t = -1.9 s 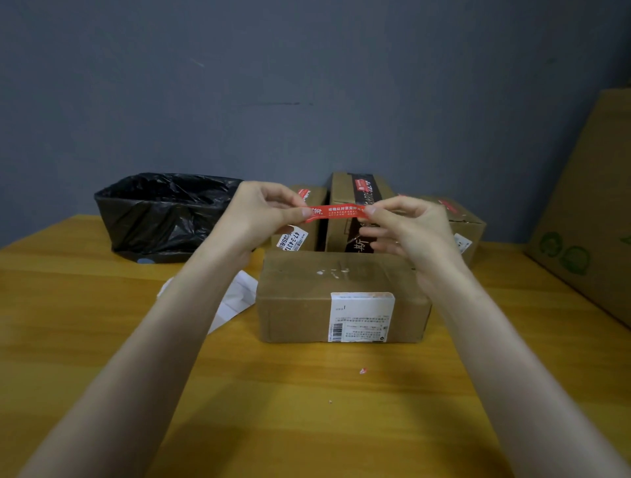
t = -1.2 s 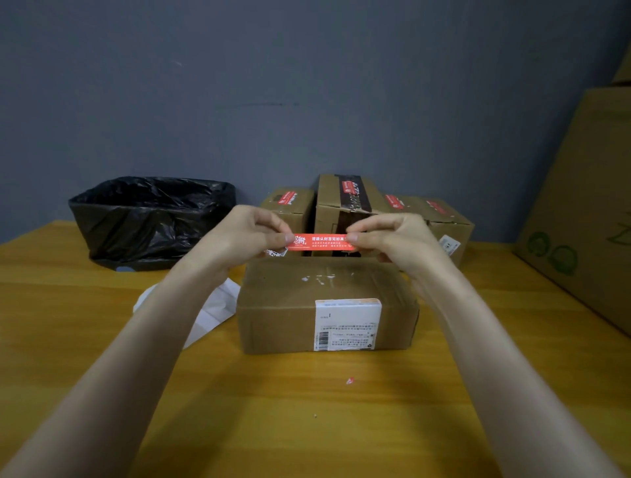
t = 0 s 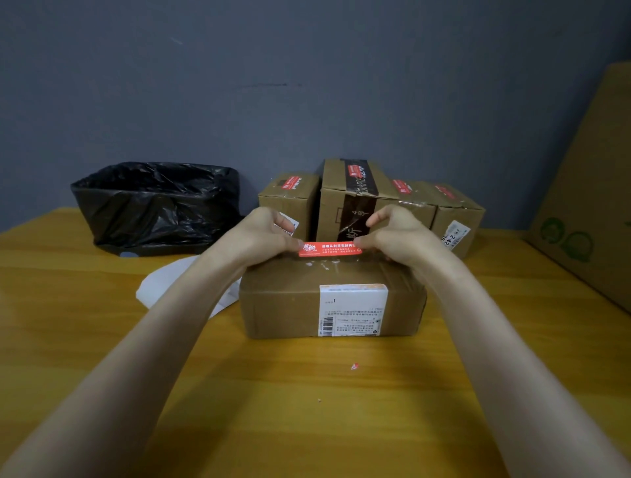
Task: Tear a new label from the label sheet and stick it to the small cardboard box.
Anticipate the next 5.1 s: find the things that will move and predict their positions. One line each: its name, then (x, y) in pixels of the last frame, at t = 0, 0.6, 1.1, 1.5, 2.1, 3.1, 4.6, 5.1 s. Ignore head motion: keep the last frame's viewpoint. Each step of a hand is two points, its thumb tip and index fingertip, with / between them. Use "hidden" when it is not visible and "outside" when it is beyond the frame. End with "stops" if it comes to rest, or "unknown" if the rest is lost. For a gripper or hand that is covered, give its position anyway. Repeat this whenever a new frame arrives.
red label sticker: (330, 248) (329, 258) (328, 261) (328, 262) (328, 264) (328, 263) hidden hidden
small flat cardboard box with shipping label: (332, 292) (332, 292) (332, 292) (332, 292) (332, 292) (334, 289) (339, 267) (337, 300)
left hand: (308, 241)/(295, 228) (308, 251)/(291, 230) (307, 257)/(292, 232) (306, 258)/(291, 233) (309, 259)/(293, 238) (283, 289)/(286, 220) (286, 192)/(286, 207) (300, 248)/(286, 254)
right hand: (349, 237)/(362, 222) (347, 249)/(360, 229) (346, 252)/(359, 230) (344, 257)/(358, 231) (344, 255)/(358, 233) (367, 260)/(379, 234) (391, 217)/(387, 225) (378, 247)/(388, 268)

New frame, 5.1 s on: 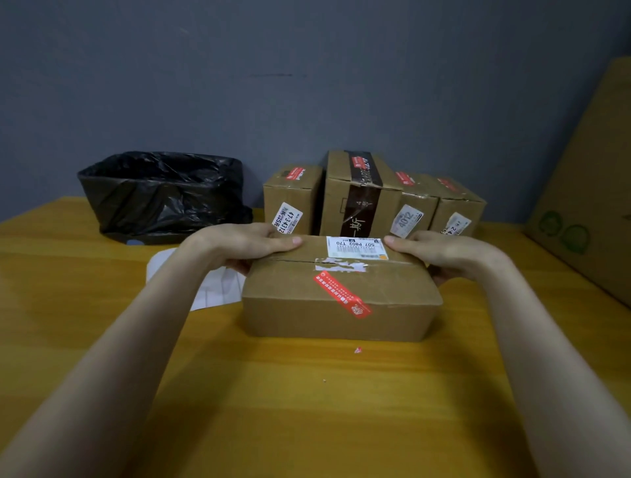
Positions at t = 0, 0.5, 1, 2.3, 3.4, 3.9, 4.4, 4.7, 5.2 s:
red label sticker: (342, 295) (342, 295) (332, 291) (355, 221) (309, 209) (301, 227) (308, 239) (306, 239) (313, 233)
small flat cardboard box with shipping label: (341, 288) (340, 291) (339, 291) (338, 253) (282, 272) (293, 297) (293, 295) (298, 296) (300, 296)
left hand: (306, 237)/(291, 243) (313, 263)/(315, 235) (316, 267)/(319, 239) (301, 179)/(276, 164) (304, 156)/(267, 128) (313, 284)/(301, 265) (285, 270)/(288, 239) (292, 267)/(297, 236) (287, 268)/(303, 230)
right hand: (381, 237)/(391, 258) (322, 267)/(317, 267) (315, 267)/(316, 271) (349, 198)/(352, 195) (315, 202)/(318, 193) (323, 203)/(317, 205) (347, 250)/(326, 217) (317, 247)/(319, 238) (322, 226)/(327, 224)

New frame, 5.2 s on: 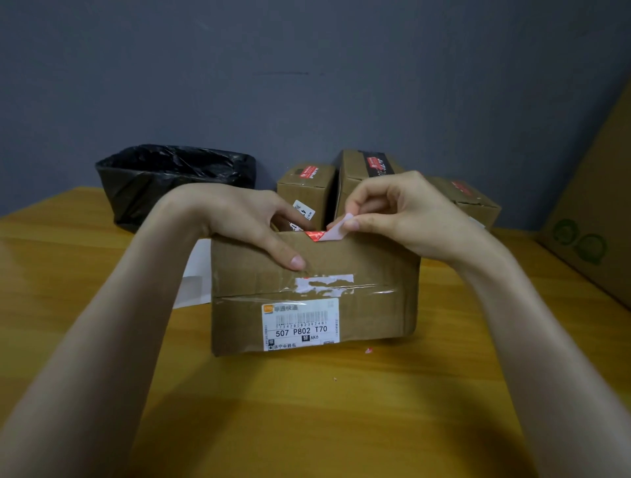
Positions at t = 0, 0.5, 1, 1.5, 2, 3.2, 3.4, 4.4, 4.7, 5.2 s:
red label sticker: (329, 232) (338, 234) (339, 240) (338, 231) (364, 196) (352, 222) (353, 232) (339, 232) (335, 232) (336, 241)
small flat cardboard box with shipping label: (314, 294) (326, 292) (333, 297) (334, 297) (328, 298) (333, 328) stops
left hand: (303, 265)/(317, 228) (313, 279)/(330, 227) (302, 289)/(323, 236) (300, 290)/(325, 239) (298, 283)/(323, 236) (344, 169)/(341, 210) (348, 211)/(338, 219) (307, 227)/(310, 227) (301, 229)/(306, 223) (304, 234)/(304, 237)
right hand: (340, 224)/(346, 223) (346, 217)/(349, 213) (349, 222)/(345, 234) (353, 209)/(349, 221) (378, 182)/(372, 200) (366, 204)/(371, 200) (371, 203)/(374, 199) (374, 242)/(369, 233) (375, 245)/(362, 233) (360, 240)/(360, 242)

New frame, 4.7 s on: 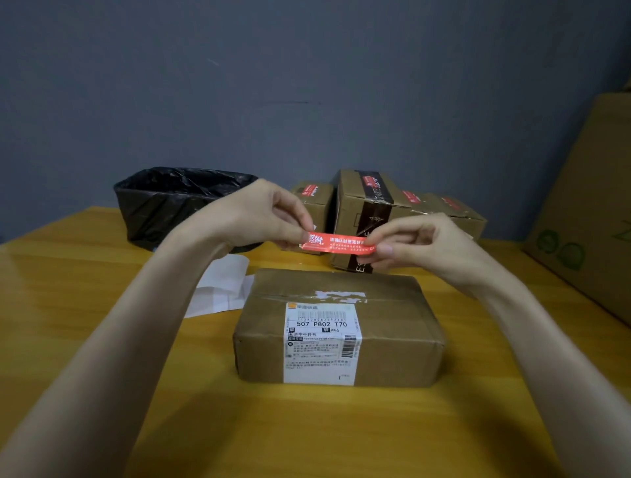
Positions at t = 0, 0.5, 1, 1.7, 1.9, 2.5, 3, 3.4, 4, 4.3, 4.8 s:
red label sticker: (337, 243) (338, 252) (337, 280) (335, 294) stops
left hand: (308, 241)/(312, 235) (310, 245)/(310, 248) (309, 271)/(312, 262) (313, 290)/(313, 272) (313, 292)/(313, 274) (314, 296)/(313, 279) (334, 282)/(311, 272) (332, 288)/(306, 278) (336, 302)/(310, 280) (336, 290)/(307, 285) (314, 299)/(295, 278)
right hand: (373, 253)/(361, 243) (360, 249)/(359, 251) (361, 282)/(356, 253) (354, 290)/(360, 268) (352, 294)/(358, 270) (351, 295)/(358, 272) (336, 280)/(357, 264) (334, 287)/(357, 273) (330, 295)/(355, 279) (331, 282)/(358, 280) (351, 298)/(370, 282)

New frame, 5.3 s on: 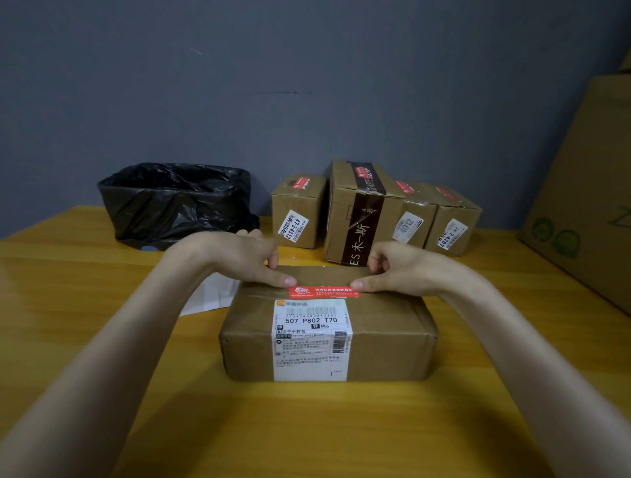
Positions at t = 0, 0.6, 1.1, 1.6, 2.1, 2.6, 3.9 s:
red label sticker: (323, 292) (321, 293) (321, 293) (494, 215) stops
small flat cardboard box with shipping label: (328, 324) (328, 324) (328, 324) (336, 314) (395, 250) (515, 160) (509, 238)
left hand: (296, 284)/(276, 273) (325, 278)/(300, 272) (309, 307)/(308, 255) (297, 340)/(343, 237) (334, 285)/(377, 182) (395, 200)/(397, 145) (439, 224)/(444, 197)
right hand: (345, 283)/(365, 273) (328, 277)/(357, 271) (336, 286)/(360, 275) (378, 242)/(392, 256) (454, 233)/(437, 219) (576, 164)/(568, 180) (547, 224)/(569, 256)

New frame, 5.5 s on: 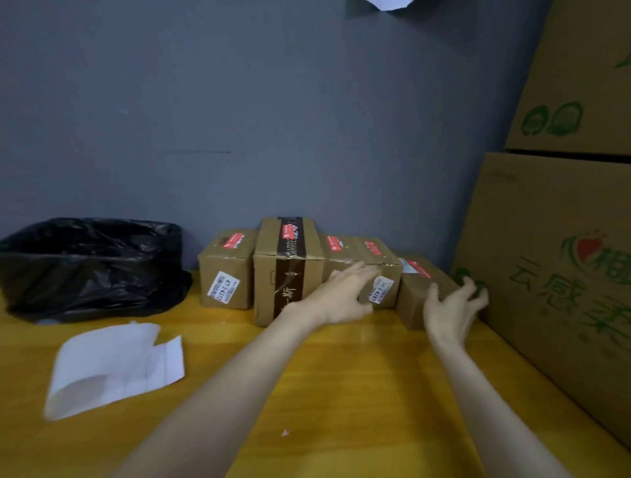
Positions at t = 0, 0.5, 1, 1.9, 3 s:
white label sheet with red labels: (113, 368) (119, 370) (150, 376) (268, 366) (280, 351)
left hand: (369, 302)/(380, 264) (129, 398)/(158, 317) (98, 390)/(147, 352) (254, 326)/(256, 358) (253, 330)/(242, 307)
right hand: (432, 283)/(468, 276) (266, 294)/(265, 269) (205, 379)/(168, 345) (279, 360)/(282, 357) (303, 333)/(316, 330)

